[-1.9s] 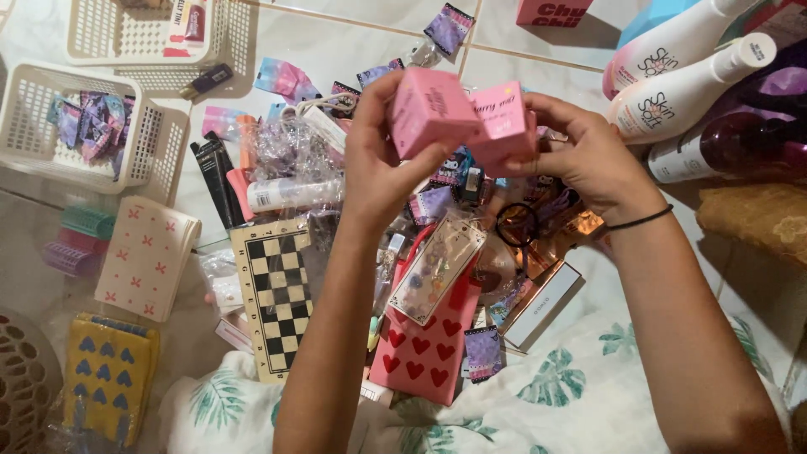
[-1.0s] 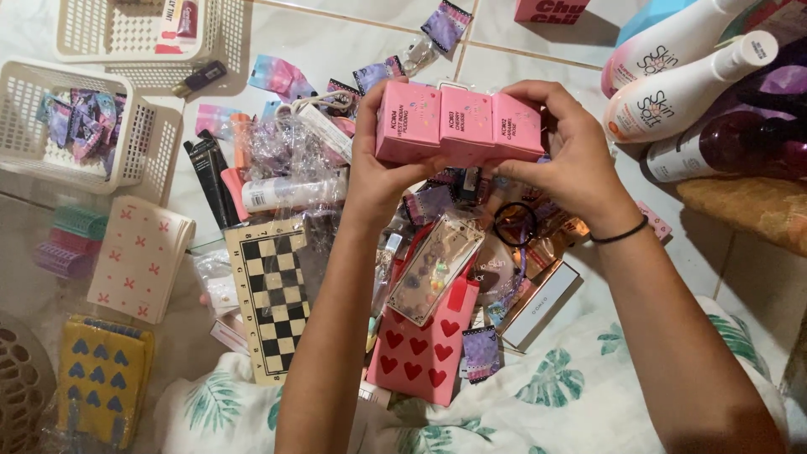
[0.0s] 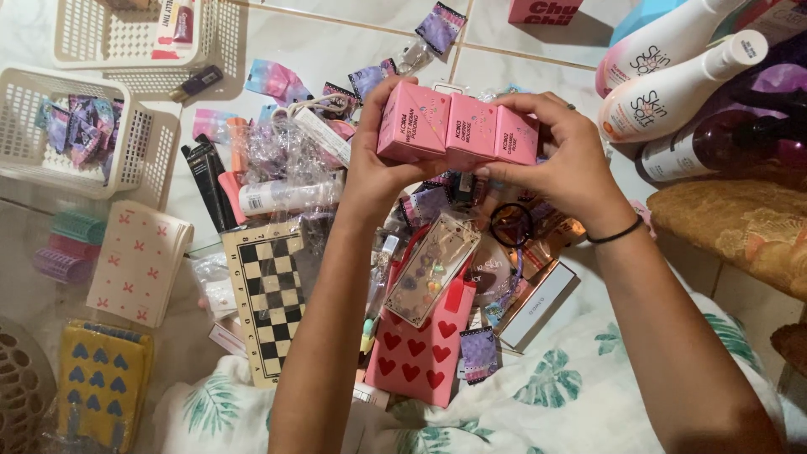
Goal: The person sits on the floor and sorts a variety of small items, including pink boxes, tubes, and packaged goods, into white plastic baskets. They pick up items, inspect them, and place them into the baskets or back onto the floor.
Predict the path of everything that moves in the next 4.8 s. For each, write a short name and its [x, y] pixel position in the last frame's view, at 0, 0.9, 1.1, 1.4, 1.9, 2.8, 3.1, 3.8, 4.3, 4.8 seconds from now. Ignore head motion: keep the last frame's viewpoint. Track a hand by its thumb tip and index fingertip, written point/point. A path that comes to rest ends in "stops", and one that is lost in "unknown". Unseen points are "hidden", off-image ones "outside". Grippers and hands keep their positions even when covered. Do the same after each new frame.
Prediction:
small pink carton: [414, 122] [412, 119] [414, 118] [419, 119] [427, 104] [501, 32] [509, 30] [554, 30] [571, 21] [578, 15]
small pink carton: [470, 131] [469, 133] [471, 134] [473, 131] [480, 127] [534, 69] [534, 65] [544, 73] [557, 59] [560, 61]
small pink carton: [516, 136] [510, 144] [511, 145] [514, 144] [516, 140] [553, 91] stops
left hand: [435, 171]/[410, 83] [434, 172]/[410, 78] [426, 170]/[410, 78] [432, 166]/[418, 82] [442, 163]/[428, 58] [512, 92]/[506, 15] [514, 82]/[513, 13] [556, 70]/[545, 2] [535, 61]/outside [525, 12]/[554, 33]
right hand: [484, 173]/[494, 108] [479, 179]/[493, 113] [477, 177]/[495, 112] [480, 176]/[496, 111] [487, 168]/[497, 103] [550, 128]/[580, 79] [551, 122]/[570, 77] [549, 121]/[565, 84] [573, 93]/[618, 42] [629, 56]/[590, 30]

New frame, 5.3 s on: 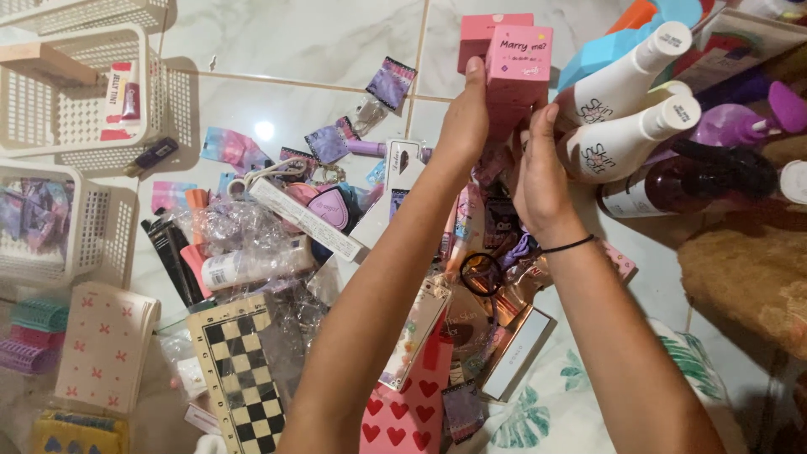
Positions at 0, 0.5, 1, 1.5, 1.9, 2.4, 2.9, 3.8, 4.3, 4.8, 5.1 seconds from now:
slim lilac tube: [367, 149] [365, 158] [364, 170] [339, 297] [224, 287] [129, 114] [112, 103] stops
black eyeliner package: [174, 259] [174, 259] [174, 259] [174, 259] [174, 259] [174, 259] [174, 259] [155, 249] [138, 247] [215, 294] [276, 308]
crumpled clear plastic wrap: [246, 233] [246, 233] [246, 233] [246, 233] [246, 233] [246, 233] [224, 234] [306, 215] stops
left hand: [472, 61]/[498, 88] [407, 126]/[405, 101] [356, 169]/[351, 160] [312, 255]/[334, 262] [211, 247]/[220, 252] [142, 111]/[136, 108] [178, 195]/[178, 189] [195, 256]/[187, 262] [184, 243]/[178, 235] [254, 260]/[266, 262] [302, 277]/[309, 285]
right hand: [555, 109]/[522, 80] [559, 132]/[564, 104] [471, 186]/[472, 149] [386, 238]/[399, 268] [317, 263]/[316, 246] [246, 219]/[246, 214] [254, 262]/[238, 250] [342, 266]/[333, 257] [345, 269]/[334, 255] [276, 227]/[276, 217] [327, 180]/[324, 191]

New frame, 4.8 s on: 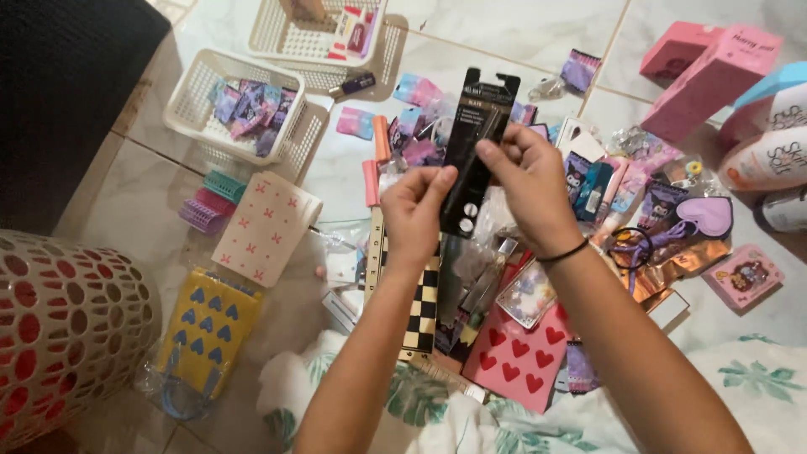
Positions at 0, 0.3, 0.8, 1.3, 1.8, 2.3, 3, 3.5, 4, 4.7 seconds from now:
black eyeliner package: [477, 154] [516, 180] [451, 146] [316, 70] [306, 58] [321, 64] [305, 44] stops
orange and pink cosmetic tubes: [377, 159] [377, 159] [377, 159] [377, 159] [377, 159] [377, 159] [373, 150] [362, 178] [379, 175] [375, 148]
left hand: [448, 172]/[451, 179] [485, 194]/[481, 207] [391, 163]/[396, 170] [315, 106]/[321, 113] [269, 42]/[280, 38] [307, 68]/[307, 67] [382, 140]/[367, 154] [373, 180]/[357, 184] [402, 180]/[386, 147] [365, 152]/[362, 125]
right hand: [485, 141]/[479, 137] [537, 111]/[526, 123] [510, 150]/[501, 161] [395, 145]/[392, 164] [383, 143]/[385, 144] [379, 114]/[364, 77] [442, 164]/[431, 154] [420, 164]/[410, 151] [374, 134]/[381, 131] [400, 97]/[386, 131]

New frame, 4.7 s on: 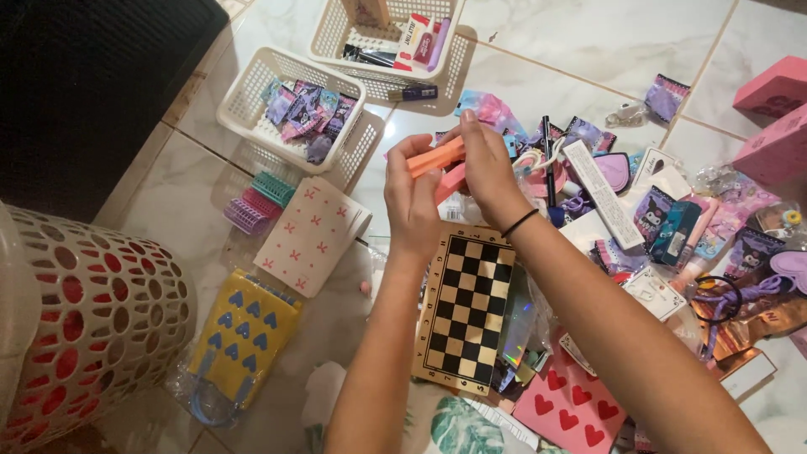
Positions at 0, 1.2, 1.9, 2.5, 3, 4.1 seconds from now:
orange and pink cosmetic tubes: [443, 166] [354, 37] [382, 26] [385, 22] [399, 17] [399, 17]
Jelly Tint package: [419, 43] [419, 43] [419, 43] [419, 43] [423, 31] [335, 0]
left hand: [430, 170]/[428, 140] [339, 27]/[337, 42] [376, 26]/[366, 31] [378, 50]/[374, 27] [376, 45]/[371, 34] [310, 22]/[318, 24]
right hand: [469, 113]/[446, 146] [430, 111]/[433, 86] [432, 110]/[420, 80] [434, 108]/[420, 80] [432, 105]/[418, 76] [473, 107]/[469, 83]

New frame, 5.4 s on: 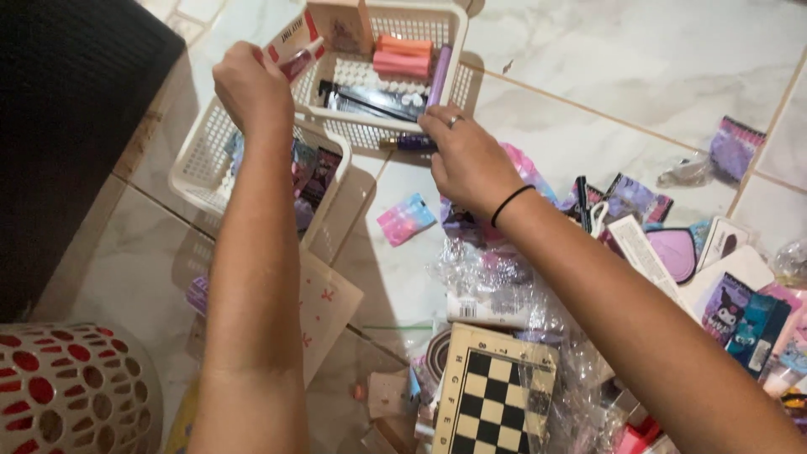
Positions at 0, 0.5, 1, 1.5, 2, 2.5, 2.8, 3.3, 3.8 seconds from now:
Jelly Tint package: [293, 48] [268, 34] [340, 109] [274, 63] [290, 51] [319, 54] stops
white bottle with dark blue cap: [492, 304] [492, 304] [492, 304] [492, 304] [492, 304] [492, 304] [492, 304] [555, 291] [594, 302]
crumpled clear plastic wrap: [492, 277] [492, 277] [492, 277] [492, 277] [492, 277] [492, 277] [492, 277] [641, 288] [735, 371]
left hand: [262, 54]/[259, 58] [230, 57]/[235, 58] [315, 42]/[325, 48] [266, 89]/[263, 84] [271, 71]/[258, 66] [285, 80]/[263, 69] [395, 161]/[395, 153] [496, 289]/[468, 239] [509, 299]/[485, 274]
right hand: [440, 153]/[423, 118] [438, 155]/[421, 123] [378, 100]/[395, 84] [400, 128]/[400, 113] [411, 132]/[400, 125] [419, 138]/[406, 119] [455, 193]/[450, 169] [631, 286]/[622, 218] [696, 303]/[731, 231]

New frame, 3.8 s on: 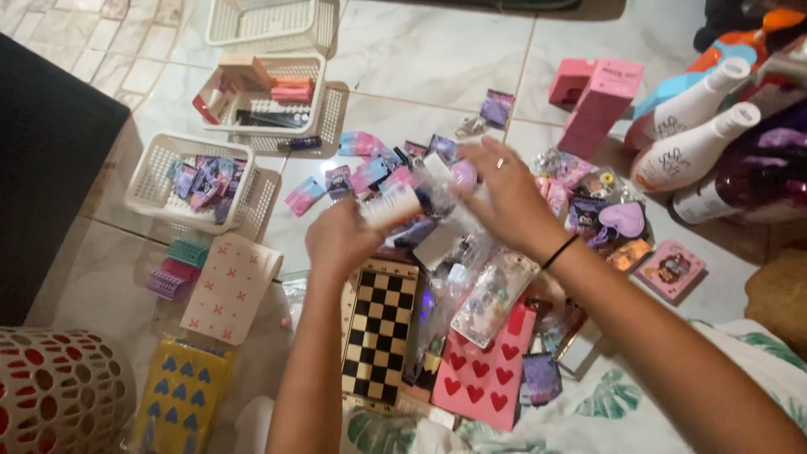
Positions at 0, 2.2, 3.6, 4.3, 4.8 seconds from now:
crumpled clear plastic wrap: [460, 217] hidden hidden [569, 234] [569, 234]
left hand: [378, 238]/[362, 227] [594, 94]/[604, 76] [532, 143]/[547, 116] [491, 179]/[480, 127] [480, 180]/[464, 134]
right hand: [452, 195]/[460, 152] outside [720, 71]/[695, 63] [574, 232]/[631, 195] [596, 217]/[630, 200]

